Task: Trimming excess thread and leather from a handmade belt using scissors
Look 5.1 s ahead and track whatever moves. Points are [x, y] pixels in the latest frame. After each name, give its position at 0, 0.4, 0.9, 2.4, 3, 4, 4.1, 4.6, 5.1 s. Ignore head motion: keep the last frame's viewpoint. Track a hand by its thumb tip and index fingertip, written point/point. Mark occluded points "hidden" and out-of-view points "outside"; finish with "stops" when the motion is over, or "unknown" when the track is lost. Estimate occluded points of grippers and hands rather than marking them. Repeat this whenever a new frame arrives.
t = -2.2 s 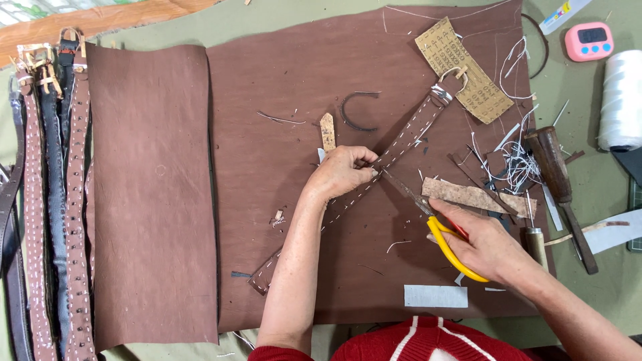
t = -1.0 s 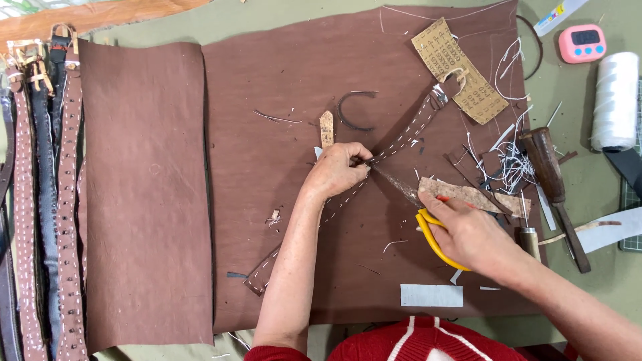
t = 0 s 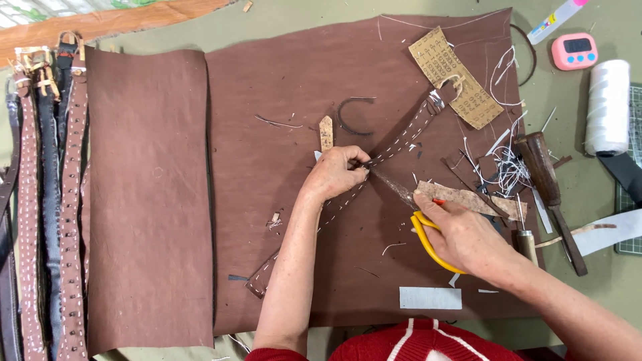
scissors with yellow and red handles: [416, 207] [421, 210] [433, 194] [416, 208] [416, 205] [413, 204] [418, 200] [415, 206] [412, 205]
right hand: [429, 227]/[416, 197] [437, 232]/[420, 197] [449, 221]/[440, 187] [432, 212]/[414, 214] [432, 219]/[416, 199] [429, 218]/[414, 200] [428, 219]/[422, 196] [428, 216]/[415, 213] [422, 225]/[412, 208]

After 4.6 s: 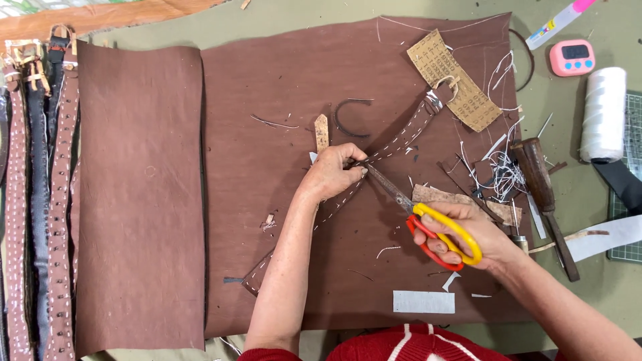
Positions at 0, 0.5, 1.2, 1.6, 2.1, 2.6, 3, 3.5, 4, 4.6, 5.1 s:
scissors with yellow and red handles: [412, 209] [409, 207] [412, 208] [418, 218] [427, 218] [422, 220] [420, 219] [425, 206] [431, 205] [417, 209] [423, 210]
left hand: [362, 172]/[367, 158] [360, 172]/[364, 159] [362, 173]/[366, 158] [368, 180]/[373, 162] [368, 174]/[375, 165] [368, 174]/[376, 166] [370, 175]/[376, 168] [368, 176]/[371, 173] [369, 177]/[372, 168] [366, 177]/[371, 164] [368, 185]/[375, 160]
right hand: [425, 219]/[413, 216] [419, 228]/[409, 211] [422, 229]/[412, 208] [428, 233]/[415, 219] [436, 248]/[432, 213] [432, 244]/[424, 215] [427, 246]/[421, 215] [440, 233]/[429, 200] [446, 214]/[446, 226] [431, 220]/[421, 218] [436, 219]/[426, 210]

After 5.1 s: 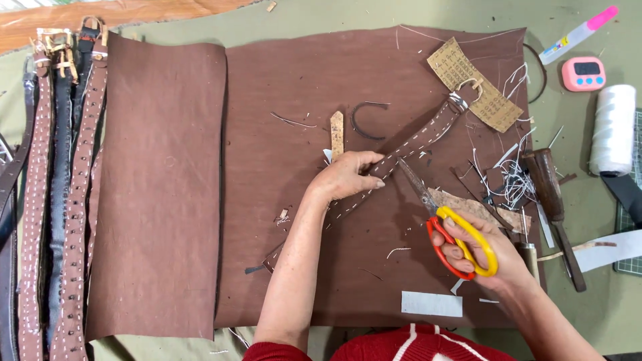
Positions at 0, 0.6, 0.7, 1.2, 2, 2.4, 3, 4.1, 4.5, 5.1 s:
scissors with yellow and red handles: [434, 212] [439, 220] [437, 220] [435, 219] [444, 197] [435, 184] [433, 179] [405, 150] [405, 126] [404, 141]
short brown belt with white stitching: [375, 174] [377, 174] [377, 174] [377, 174] [376, 175] [374, 171] [376, 166] [380, 159] [381, 156] [427, 108]
left hand: [381, 185]/[388, 162] [382, 179]/[388, 174] [381, 180]/[390, 173] [383, 179]/[389, 174] [380, 178]/[378, 177] [381, 176]/[376, 168] [384, 182]/[380, 151] [391, 156]/[385, 162] [391, 186]/[385, 133] [402, 162]/[402, 158]
right hand: [447, 221]/[437, 212] [448, 246]/[442, 214] [443, 245]/[438, 214] [442, 245]/[437, 213] [453, 222]/[444, 192] [446, 197]/[450, 194] [428, 191]/[438, 188] [408, 184]/[410, 172] [404, 129]/[430, 131] [401, 141]/[417, 142]

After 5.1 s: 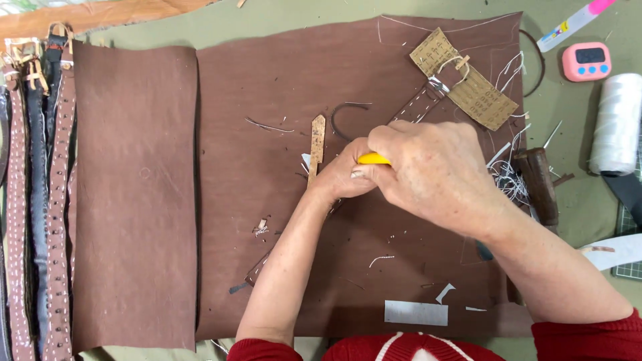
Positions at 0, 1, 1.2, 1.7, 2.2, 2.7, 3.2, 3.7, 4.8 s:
scissors with yellow and red handles: [373, 159] [415, 216] [405, 207] [406, 215] [407, 222] [413, 202] [407, 212] [406, 207] [399, 207]
short brown belt with white stitching: [401, 118] [345, 183] [345, 183] [355, 169] [358, 164] [352, 169] [352, 174] [351, 169] [352, 167]
left hand: [380, 173]/[379, 169] [430, 210]/[432, 182] [386, 219]/[408, 178] [360, 180]/[353, 163] [356, 174]/[359, 165] [353, 175]/[357, 170] [354, 174]/[359, 170] [352, 172]/[358, 163] [351, 167]/[358, 158]
right hand: [369, 160]/[387, 160] [430, 238]/[423, 216] [428, 237]/[417, 210] [428, 245]/[415, 218] [424, 233]/[399, 231] [428, 233]/[421, 191] [423, 239]/[411, 206] [423, 211]/[405, 214] [407, 230]/[399, 199]

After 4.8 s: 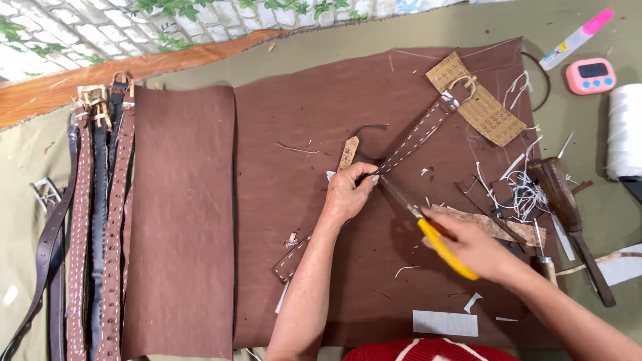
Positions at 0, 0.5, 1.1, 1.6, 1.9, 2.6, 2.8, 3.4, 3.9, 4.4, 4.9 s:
scissors with yellow and red handles: [419, 217] [446, 230] [421, 239] [415, 234] [416, 231] [414, 223] [415, 223] [416, 219] [414, 217] [412, 222] [413, 224]
short brown belt with white stitching: [373, 178] [373, 188] [367, 191] [367, 189] stops
left hand: [372, 181]/[377, 171] [374, 201]/[378, 174] [364, 199]/[365, 191] [364, 198]/[369, 190] [364, 196]/[369, 185] [360, 196]/[365, 186] stops
right hand: [429, 238]/[418, 209] [460, 253]/[448, 244] [432, 266]/[422, 248] [425, 260]/[415, 243] [425, 253]/[419, 231] [428, 225]/[415, 235] [430, 240]/[418, 214] [435, 238]/[418, 213] [427, 237]/[416, 216] [423, 235]/[408, 231] [427, 229]/[420, 235]

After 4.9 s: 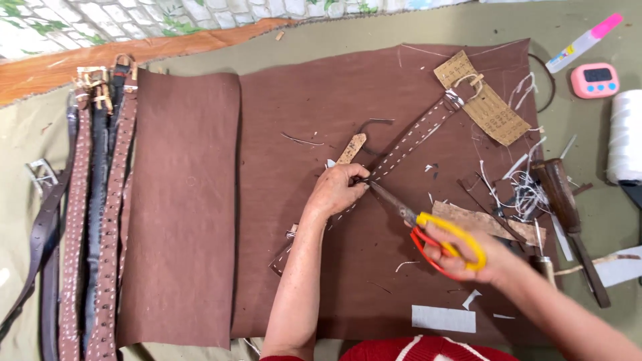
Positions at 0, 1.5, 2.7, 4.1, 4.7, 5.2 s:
scissors with yellow and red handles: [415, 221] [421, 217] [420, 205] [418, 200] [422, 200] [412, 210]
short brown belt with white stitching: [368, 182] [375, 171] stops
right hand: [429, 225]/[421, 232] [438, 236]/[428, 208] [434, 233]/[421, 193] [433, 220]/[418, 190] [434, 223]/[420, 190] [424, 223]/[415, 211]

